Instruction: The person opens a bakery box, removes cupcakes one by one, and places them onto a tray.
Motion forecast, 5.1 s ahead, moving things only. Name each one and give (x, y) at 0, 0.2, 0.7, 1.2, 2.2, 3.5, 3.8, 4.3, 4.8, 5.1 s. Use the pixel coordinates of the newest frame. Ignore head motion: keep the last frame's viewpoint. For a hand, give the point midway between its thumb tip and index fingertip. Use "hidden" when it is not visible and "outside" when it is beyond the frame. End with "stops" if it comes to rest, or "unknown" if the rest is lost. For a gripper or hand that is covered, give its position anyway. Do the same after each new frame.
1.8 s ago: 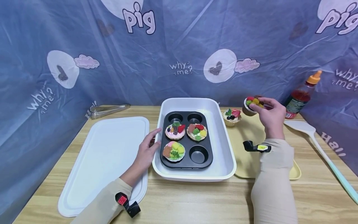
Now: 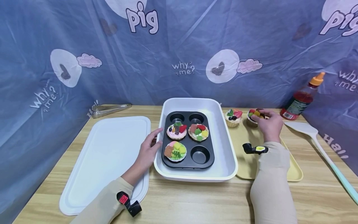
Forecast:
right hand: (262, 113) (261, 113) (260, 114) (261, 114) (241, 93) (186, 118) (182, 123) (178, 127) stops

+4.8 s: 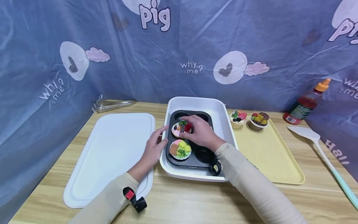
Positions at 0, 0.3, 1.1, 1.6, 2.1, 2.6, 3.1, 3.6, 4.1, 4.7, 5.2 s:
pink frosted cupcake with berries: (181, 129) (181, 129) (181, 129) (181, 129) (181, 130) (181, 130) (181, 130) (181, 128) (184, 125) (189, 122) (193, 120)
right hand: (183, 127) (183, 127) (183, 127) (183, 127) (183, 128) (182, 129) (182, 129) (182, 128) (186, 124) (191, 121) (195, 118)

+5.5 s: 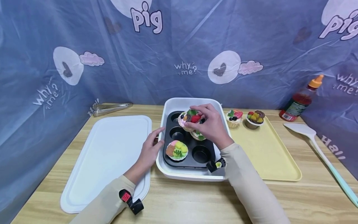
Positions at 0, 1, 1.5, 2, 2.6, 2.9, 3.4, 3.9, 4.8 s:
pink frosted cupcake with berries: (190, 119) (208, 117) (233, 112) (248, 117) (246, 125) (244, 129) (243, 133) stops
right hand: (191, 117) (211, 112) (237, 107) (252, 114) (250, 122) (248, 126) (246, 132) (246, 134) (246, 129)

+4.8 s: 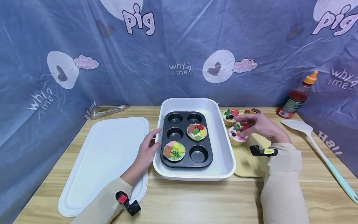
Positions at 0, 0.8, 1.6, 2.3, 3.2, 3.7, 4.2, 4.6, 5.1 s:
right hand: (242, 127) (226, 114) (201, 120) (199, 128) (201, 131) stops

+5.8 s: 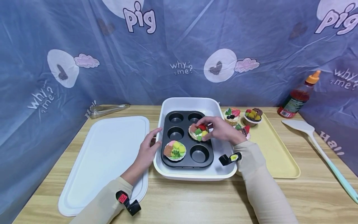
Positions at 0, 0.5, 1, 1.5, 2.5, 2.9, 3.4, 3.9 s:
cream cupcake with red, green and yellow fruit: (199, 131) (199, 132) (200, 132) (199, 130) (198, 129) (198, 129) (203, 127) (213, 123)
right hand: (203, 134) (204, 134) (205, 135) (205, 134) (203, 130) (202, 129) (207, 126) (218, 123)

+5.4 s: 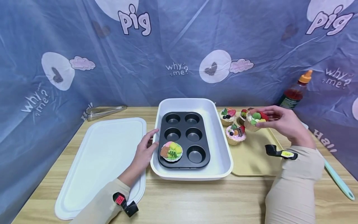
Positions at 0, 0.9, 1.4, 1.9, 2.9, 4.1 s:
cream cupcake with red, green and yellow fruit: (256, 119) (258, 131) (259, 133) stops
right hand: (263, 118) (264, 130) (265, 133) (265, 132) (251, 119) (197, 126)

